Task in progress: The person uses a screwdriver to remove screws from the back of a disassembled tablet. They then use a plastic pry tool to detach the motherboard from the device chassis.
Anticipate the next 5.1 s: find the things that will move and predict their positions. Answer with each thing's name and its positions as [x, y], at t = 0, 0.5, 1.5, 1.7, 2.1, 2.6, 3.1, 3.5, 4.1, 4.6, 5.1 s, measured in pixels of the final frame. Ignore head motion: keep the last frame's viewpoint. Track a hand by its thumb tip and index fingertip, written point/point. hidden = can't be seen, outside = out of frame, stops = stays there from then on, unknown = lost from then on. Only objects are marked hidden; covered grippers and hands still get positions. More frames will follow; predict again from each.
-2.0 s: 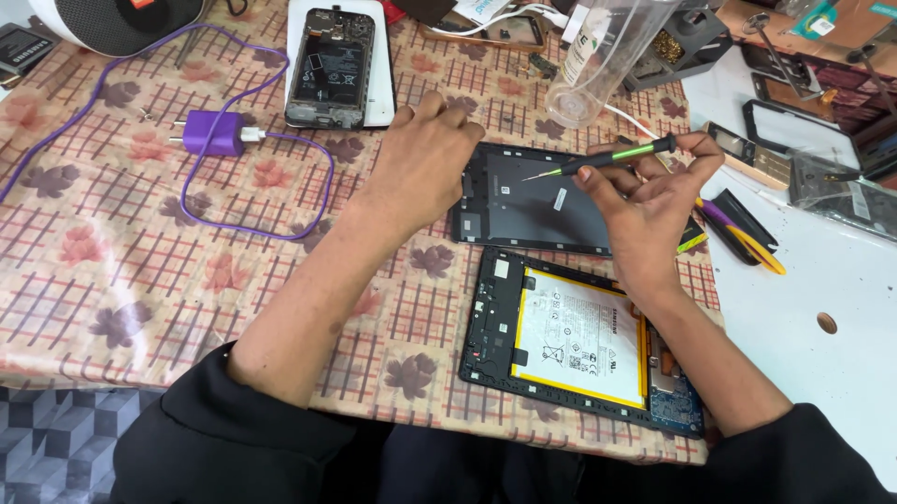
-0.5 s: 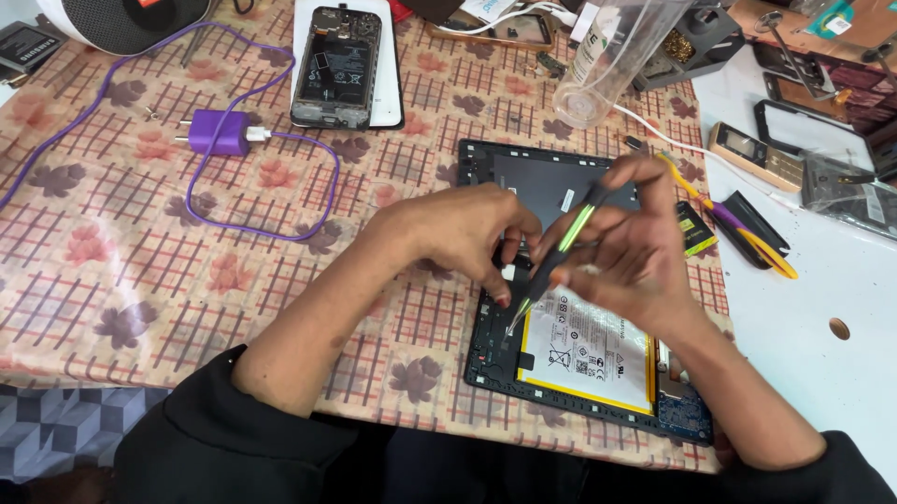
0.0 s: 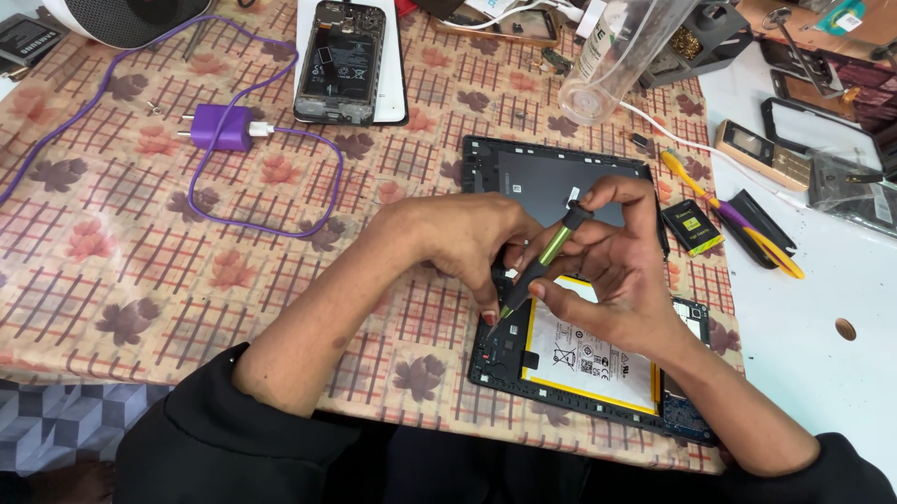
black and green screwdriver: [534, 272] [529, 275] [534, 282] [536, 282] [533, 293] [507, 315] [530, 289] [530, 329] [526, 306] [540, 260] [652, 198]
left hand: [478, 325]/[501, 278] [467, 332]/[504, 274] [467, 344]/[522, 284] [464, 343]/[518, 280] [463, 335]/[533, 273] [453, 325]/[535, 270] [468, 316]/[512, 275] [472, 303]/[524, 250] [468, 299]/[520, 250] [512, 215]/[522, 205] [457, 185]/[441, 143]
right hand: [540, 287]/[586, 210] [532, 290]/[579, 213] [533, 304]/[586, 233] [535, 307]/[588, 236] [523, 321]/[578, 262] [508, 350]/[537, 311] [523, 306]/[582, 246] [494, 366]/[560, 306] [491, 333]/[579, 268] [548, 279]/[597, 202] [640, 183]/[637, 131]

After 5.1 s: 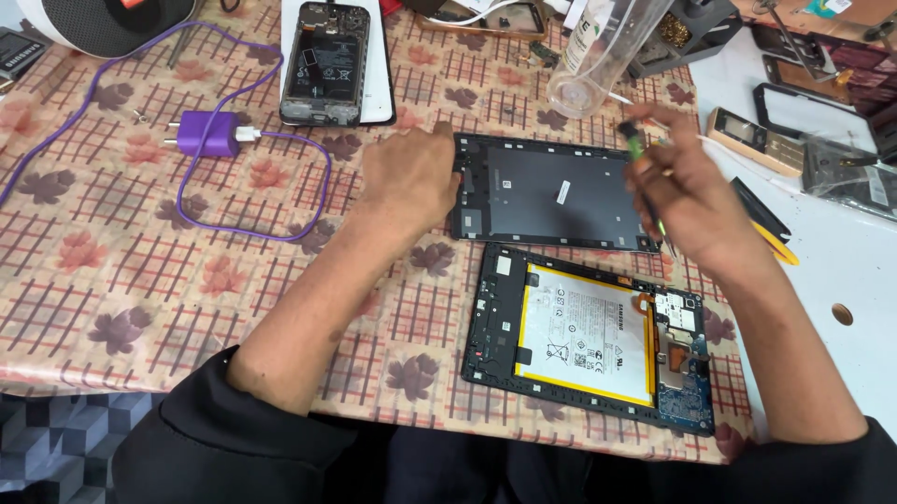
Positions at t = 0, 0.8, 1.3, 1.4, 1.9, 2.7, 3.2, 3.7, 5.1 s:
black and green screwdriver: [646, 189] [595, 217] [653, 175] [656, 172] [612, 179] [665, 248] [614, 222] [623, 208] [607, 201]
opened tablet with exposed battery: [586, 337] [586, 337] [586, 337] [586, 337] [586, 337] [578, 339] [499, 329] [459, 331] [461, 327]
dark gray tablet back cover: [552, 192] [553, 148] [546, 162] [547, 169] [559, 191] [514, 191] stops
left hand: [451, 182]/[433, 142] [459, 113]/[468, 69] [453, 140]/[462, 118] [448, 148]/[460, 137] [457, 202]/[480, 170] [541, 258]/[533, 239] [533, 260]/[524, 242] [546, 263]/[534, 242] [536, 236]/[542, 231]
right hand: [633, 174]/[629, 122] [586, 248]/[582, 216] [626, 197]/[603, 174] [651, 173]/[624, 139] [609, 177]/[655, 101] [656, 332]/[645, 231] [567, 314]/[595, 205] [594, 225]/[591, 167] [603, 208]/[636, 150]

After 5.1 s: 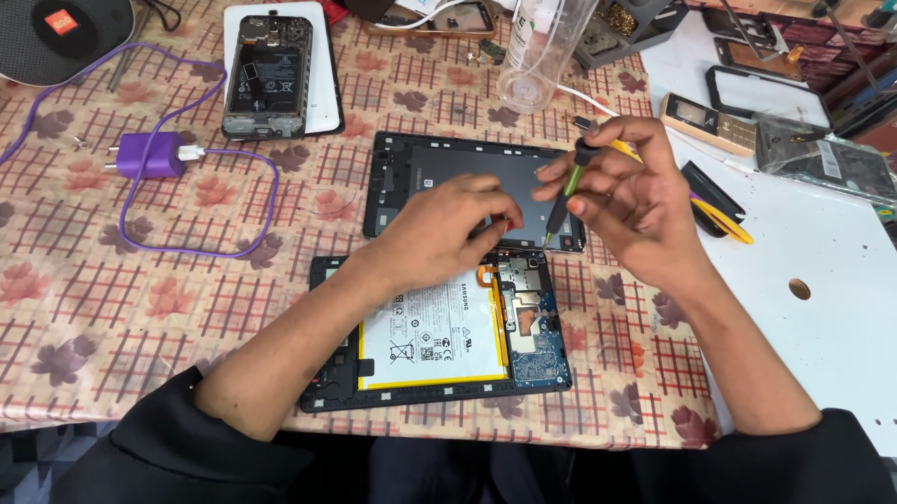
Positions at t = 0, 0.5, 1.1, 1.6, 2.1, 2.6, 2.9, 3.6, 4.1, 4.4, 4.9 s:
black and green screwdriver: [568, 193] [573, 194] [579, 195] [585, 189] [596, 173] [567, 198] stops
left hand: [504, 234]/[510, 228] [512, 242]/[514, 232] [517, 254]/[515, 249] [526, 253]/[530, 236] [517, 241]/[511, 235] [481, 203]/[509, 182] [493, 208]/[516, 193] [502, 225]/[522, 215] [503, 233]/[522, 223] stops
right hand: [565, 201]/[590, 141] [571, 211]/[601, 144] [571, 210]/[606, 142] [594, 192]/[635, 139] [597, 176]/[661, 133] [569, 205]/[609, 145] [564, 206]/[606, 147] [555, 216]/[595, 157] [558, 211]/[606, 149] [563, 210]/[601, 159] [560, 220]/[594, 157]

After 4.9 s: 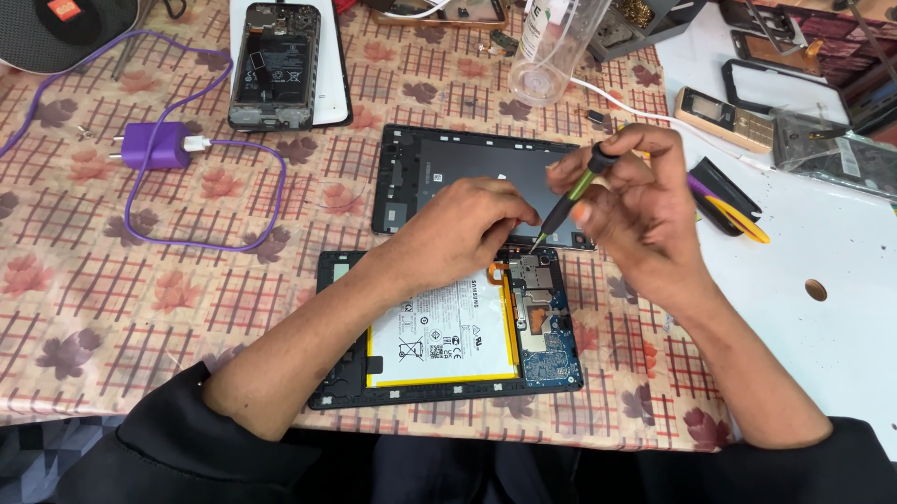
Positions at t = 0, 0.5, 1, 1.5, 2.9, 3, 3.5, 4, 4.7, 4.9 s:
black and green screwdriver: [572, 197] [568, 194] [596, 182] [617, 164] [578, 198] [575, 198] [579, 198] [574, 198] [594, 187] [626, 169]
left hand: [509, 229]/[532, 223] [506, 232]/[529, 226] [525, 252]/[529, 244] [512, 252]/[520, 242] [497, 236]/[500, 232] [502, 238]/[501, 232] [521, 248]/[520, 246] [520, 248]/[519, 248] [527, 256]/[519, 248] [529, 254]/[520, 247]
right hand: [569, 217]/[606, 152] [559, 213]/[610, 142] [597, 185]/[654, 128] [618, 176]/[691, 114] [559, 210]/[628, 150] [558, 210]/[626, 151] [573, 211]/[628, 154] [568, 202]/[625, 146] [593, 182]/[654, 133] [624, 163]/[706, 122]

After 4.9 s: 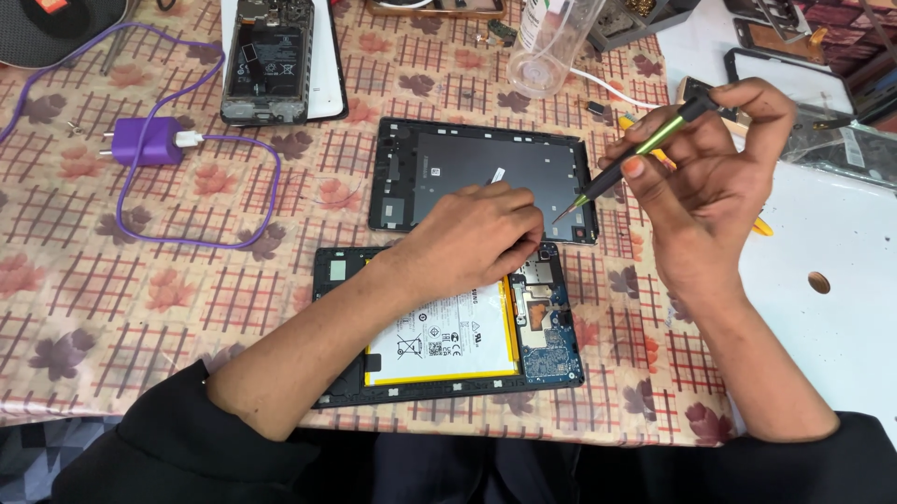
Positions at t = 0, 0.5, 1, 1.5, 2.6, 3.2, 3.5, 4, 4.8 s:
black and green screwdriver: [626, 161] [592, 184] [568, 194] [569, 195] [555, 189] [547, 193] [548, 193] [557, 192] [578, 189]
left hand: [528, 248]/[520, 241] [514, 202]/[506, 195] [505, 186]/[501, 174] [507, 188]/[501, 177] [501, 240]/[495, 233] [502, 244]/[495, 240] [507, 244]/[501, 237] [503, 242]/[504, 237] [502, 220]/[501, 214]
right hand: [625, 155]/[708, 112] [589, 178]/[656, 127] [559, 203]/[622, 155] [560, 202]/[625, 156] [556, 202]/[597, 142] [541, 210]/[588, 144] [551, 208]/[593, 143] [548, 216]/[592, 146] [577, 200]/[628, 136]

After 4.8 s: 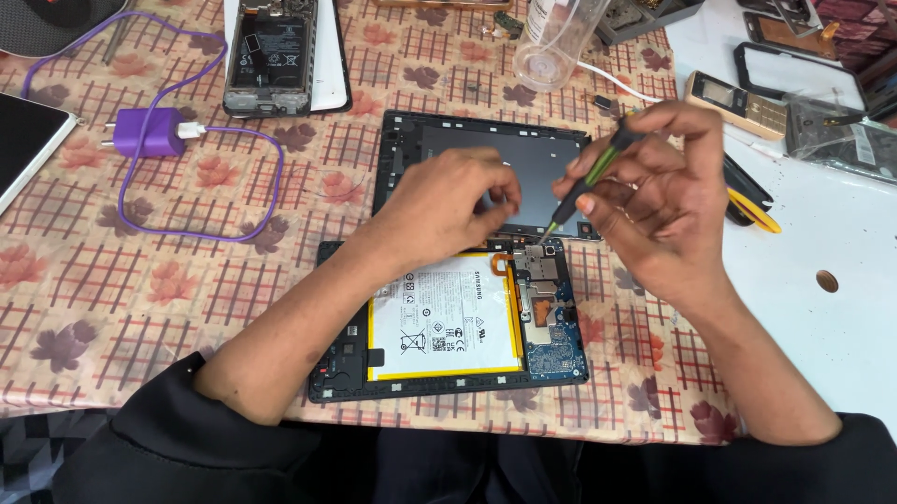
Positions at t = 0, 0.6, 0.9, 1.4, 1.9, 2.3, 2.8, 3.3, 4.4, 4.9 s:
black and green screwdriver: [583, 185] [571, 201] [570, 205] [577, 205] [576, 198] [566, 198] [568, 200] [576, 198] [581, 190] [616, 172]
left hand: [506, 216]/[505, 209] [495, 190]/[516, 162] [494, 194]/[512, 174] [513, 214]/[527, 202] [519, 214]/[532, 204] [520, 217]/[532, 206] [519, 219]/[530, 208] [515, 220]/[529, 211] [512, 231]/[530, 222] [529, 262]/[529, 254]
right hand: [582, 196]/[635, 131] [570, 215]/[613, 145] [563, 218]/[610, 149] [571, 205]/[621, 143] [570, 202]/[617, 133] [558, 218]/[606, 138] [563, 216]/[610, 135] [559, 206]/[617, 136] [583, 197]/[633, 140] [620, 174]/[693, 115]

